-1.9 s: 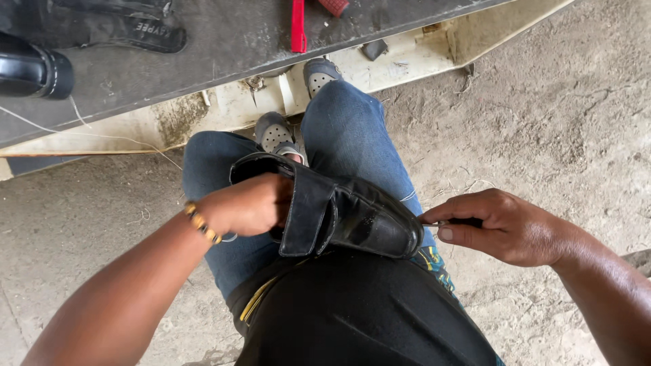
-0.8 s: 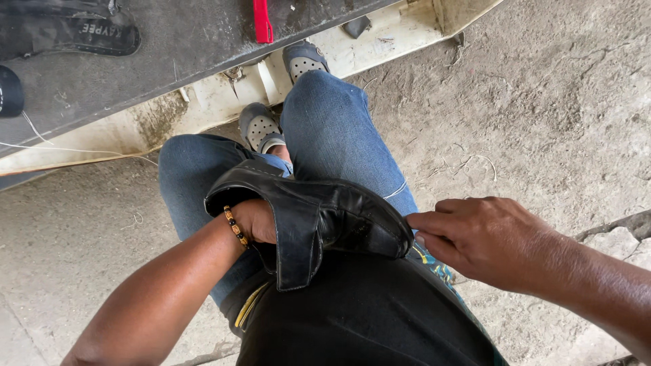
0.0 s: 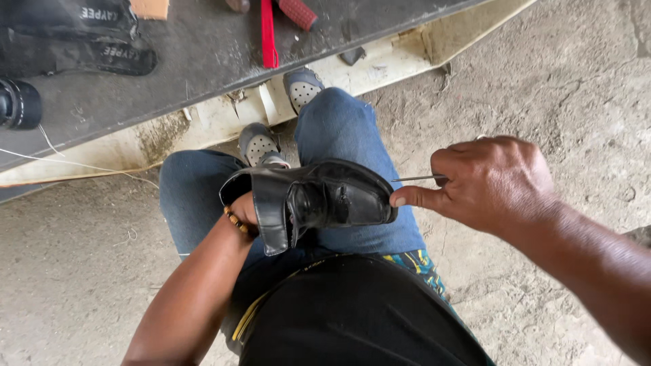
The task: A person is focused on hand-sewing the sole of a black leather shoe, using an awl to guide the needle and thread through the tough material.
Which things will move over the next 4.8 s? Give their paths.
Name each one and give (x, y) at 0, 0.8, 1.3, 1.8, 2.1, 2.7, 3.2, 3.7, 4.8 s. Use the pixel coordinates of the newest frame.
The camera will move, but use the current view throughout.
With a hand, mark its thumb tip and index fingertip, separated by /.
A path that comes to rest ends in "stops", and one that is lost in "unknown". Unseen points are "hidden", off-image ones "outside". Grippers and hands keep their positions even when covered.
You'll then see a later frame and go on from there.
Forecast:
black leather strap shoe: (317, 201) (291, 202) stops
stitching awl: (432, 178) (418, 232) (394, 201) (387, 225) (395, 214) (475, 224) (419, 206) (417, 198) (363, 209)
white sewing thread: (392, 183) (368, 207) (357, 197) (357, 200) (360, 207) (384, 197) (371, 191) (361, 199) (375, 189)
left hand: (301, 219)/(309, 204) (190, 197)/(193, 178) (164, 211)/(163, 195) (227, 214)/(227, 209) (221, 213)/(224, 210) (222, 211)/(225, 206) (157, 232)/(166, 235) (221, 222)/(229, 213) (199, 219)/(167, 247)
right hand: (395, 206)/(464, 197) (414, 222)/(400, 239) (382, 205)/(373, 196) (377, 220)/(363, 220) (386, 221)/(376, 215) (463, 223)/(485, 247) (413, 224)/(407, 212) (394, 223)/(375, 202) (338, 240)/(379, 223)

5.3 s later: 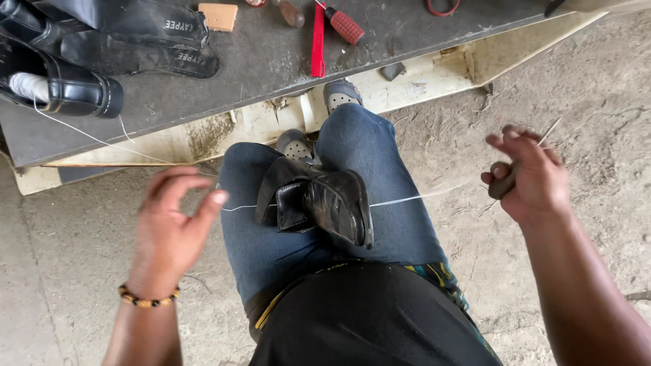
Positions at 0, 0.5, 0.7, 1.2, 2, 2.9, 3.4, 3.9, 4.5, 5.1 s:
black leather strap shoe: (317, 203) (316, 203) (297, 204) (299, 206) (318, 208) (312, 210) (310, 210) (292, 210) (295, 208) (321, 204)
stitching awl: (514, 171) (427, 202) (383, 243) (381, 240) (406, 226) (396, 236) (392, 235) (341, 244) (352, 241) (406, 230)
white sewing thread: (402, 200) (384, 199) (370, 192) stops
left hand: (227, 208)/(212, 195) (355, 265)/(349, 199) (329, 271)/(325, 204) (327, 270)/(325, 203) (345, 249)/(348, 197) (333, 254)/(337, 204) (330, 254)/(335, 205) (307, 268)/(303, 208) (307, 271)/(311, 207) (378, 252)/(379, 201)
right hand: (507, 143)/(508, 148) (442, 217)/(414, 196) (384, 264)/(359, 231) (380, 257)/(358, 232) (416, 242)/(384, 218) (401, 252)/(372, 227) (398, 252)/(369, 227) (357, 263)/(327, 241) (366, 255)/(336, 233) (444, 247)/(402, 226)

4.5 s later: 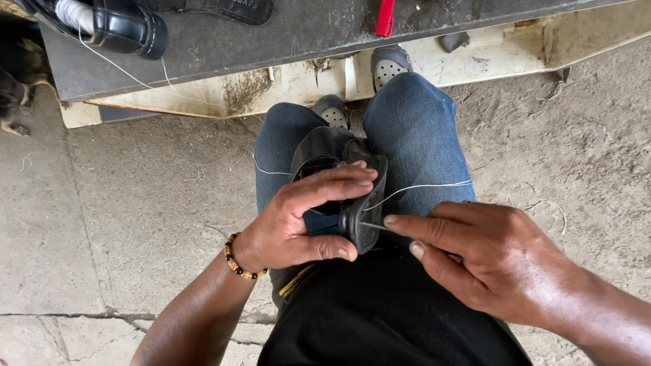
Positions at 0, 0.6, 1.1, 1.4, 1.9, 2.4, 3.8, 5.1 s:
black leather strap shoe: (341, 188) (362, 180) (368, 163) (367, 161) (368, 164) (365, 158) (404, 198) (403, 210)
stitching awl: (407, 237) (463, 231) (461, 218) (457, 218) (457, 219) (468, 210) (537, 231) (532, 228)
white sewing thread: (417, 186) (417, 186) (417, 186) (417, 186) (417, 186) (417, 186) (242, 110) (268, 196)
left hand: (354, 262)/(368, 193) (431, 252)/(440, 195) (441, 231)/(444, 183) (440, 230)/(442, 183) (442, 229)/(444, 184) (443, 228)/(449, 171) (363, 145)/(396, 188) (390, 234)/(410, 221)
right hand: (420, 255)/(389, 225) (508, 259)/(461, 226) (502, 247)/(460, 219) (489, 240)/(454, 220) (486, 236)/(451, 219) (482, 223)/(460, 206) (513, 245)/(501, 242) (525, 242)/(501, 231)

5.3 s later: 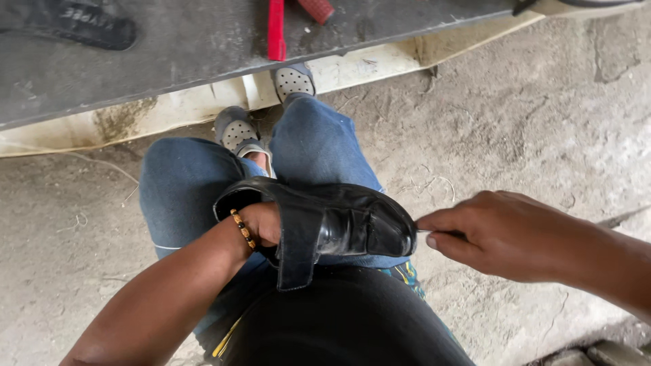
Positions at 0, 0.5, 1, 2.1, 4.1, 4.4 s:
black leather strap shoe: (325, 224) (325, 225) (323, 219) (309, 223) (317, 227) (317, 227)
stitching awl: (437, 233) (434, 237) (433, 222) (517, 284) (416, 224) (560, 280)
white sewing thread: (171, 247) (170, 247) (175, 242) (435, 240) (380, 220) (462, 267)
left hand: (310, 218)/(331, 219) (301, 158)/(297, 149) (312, 256)/(318, 247) (280, 183)/(302, 195) (224, 253)/(217, 256) (150, 283)/(155, 294)
right hand: (432, 248)/(419, 238) (427, 250)/(413, 240) (430, 240)/(422, 222) (524, 280)/(508, 295) (409, 247)/(397, 219) (579, 289)/(534, 302)

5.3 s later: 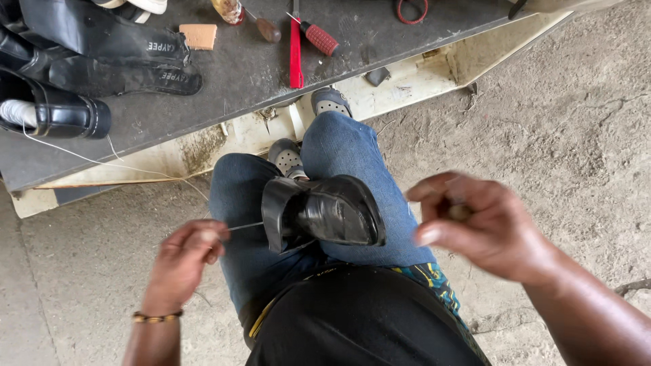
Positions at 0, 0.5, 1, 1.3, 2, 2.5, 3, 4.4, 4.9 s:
black leather strap shoe: (321, 212) (325, 213) (305, 210) (310, 207) (301, 220) (300, 223) (300, 223) (318, 216) (296, 222)
stitching awl: (458, 211) (438, 208) (398, 218) (401, 217) (381, 222) (367, 225) (371, 223) (378, 224) (347, 224)
white sewing thread: (244, 226) (392, 205) (366, 194) (367, 194) (239, 217) stops
left hand: (219, 239)/(223, 244) (367, 261)/(362, 188) (302, 251)/(320, 176) (314, 246)/(330, 174) (297, 263)/(316, 191) (292, 266)/(313, 194) (294, 263)/(314, 192) (327, 248)/(342, 186) (280, 247)/(306, 189)
right hand: (419, 232)/(412, 207) (437, 222)/(419, 207) (397, 234)/(380, 221) (398, 233)/(381, 216) (382, 240)/(359, 211) (366, 242)/(344, 216) (375, 242)/(352, 217) (402, 239)/(369, 215) (356, 242)/(331, 216)

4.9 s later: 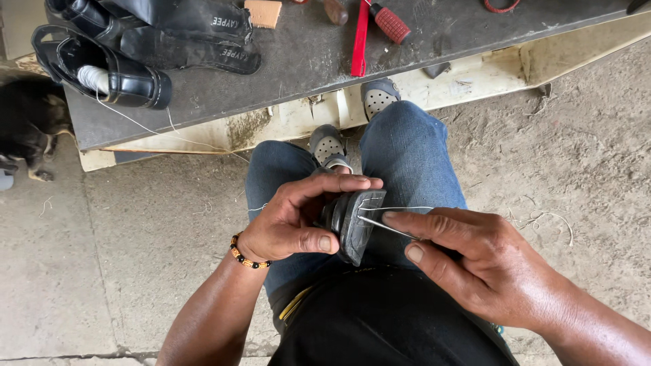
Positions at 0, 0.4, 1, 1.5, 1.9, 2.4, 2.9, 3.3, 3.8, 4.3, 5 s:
black leather strap shoe: (348, 222) (347, 222) (389, 216) (382, 211) (383, 211) (383, 213) (379, 209) (398, 216) (398, 216) (406, 228) (404, 246)
stitching awl: (407, 235) (408, 237) (470, 239) (483, 238) (486, 236) (482, 235) (468, 232) (534, 233) (541, 222) (512, 244) (514, 273)
white sewing thread: (402, 207) (402, 207) (402, 207) (402, 207) (402, 207) (402, 207) (402, 207) (402, 207) (284, 243) (254, 227) (268, 228)
left hand: (335, 251)/(366, 191) (336, 250)/(367, 190) (421, 259)/(439, 198) (454, 252)/(457, 196) (458, 246)/(458, 193) (461, 247)/(459, 194) (463, 242)/(461, 190) (357, 211)/(351, 167) (259, 272)/(265, 262) (364, 221)/(372, 233) (372, 274)/(400, 265)
right hand: (415, 257)/(390, 223) (415, 259)/(388, 226) (504, 269)/(456, 229) (522, 263)/(474, 230) (515, 256)/(470, 231) (503, 254)/(469, 233) (479, 241)/(468, 234) (508, 247)/(499, 230) (518, 238)/(509, 225) (516, 269)/(504, 252) (509, 290)/(509, 274)

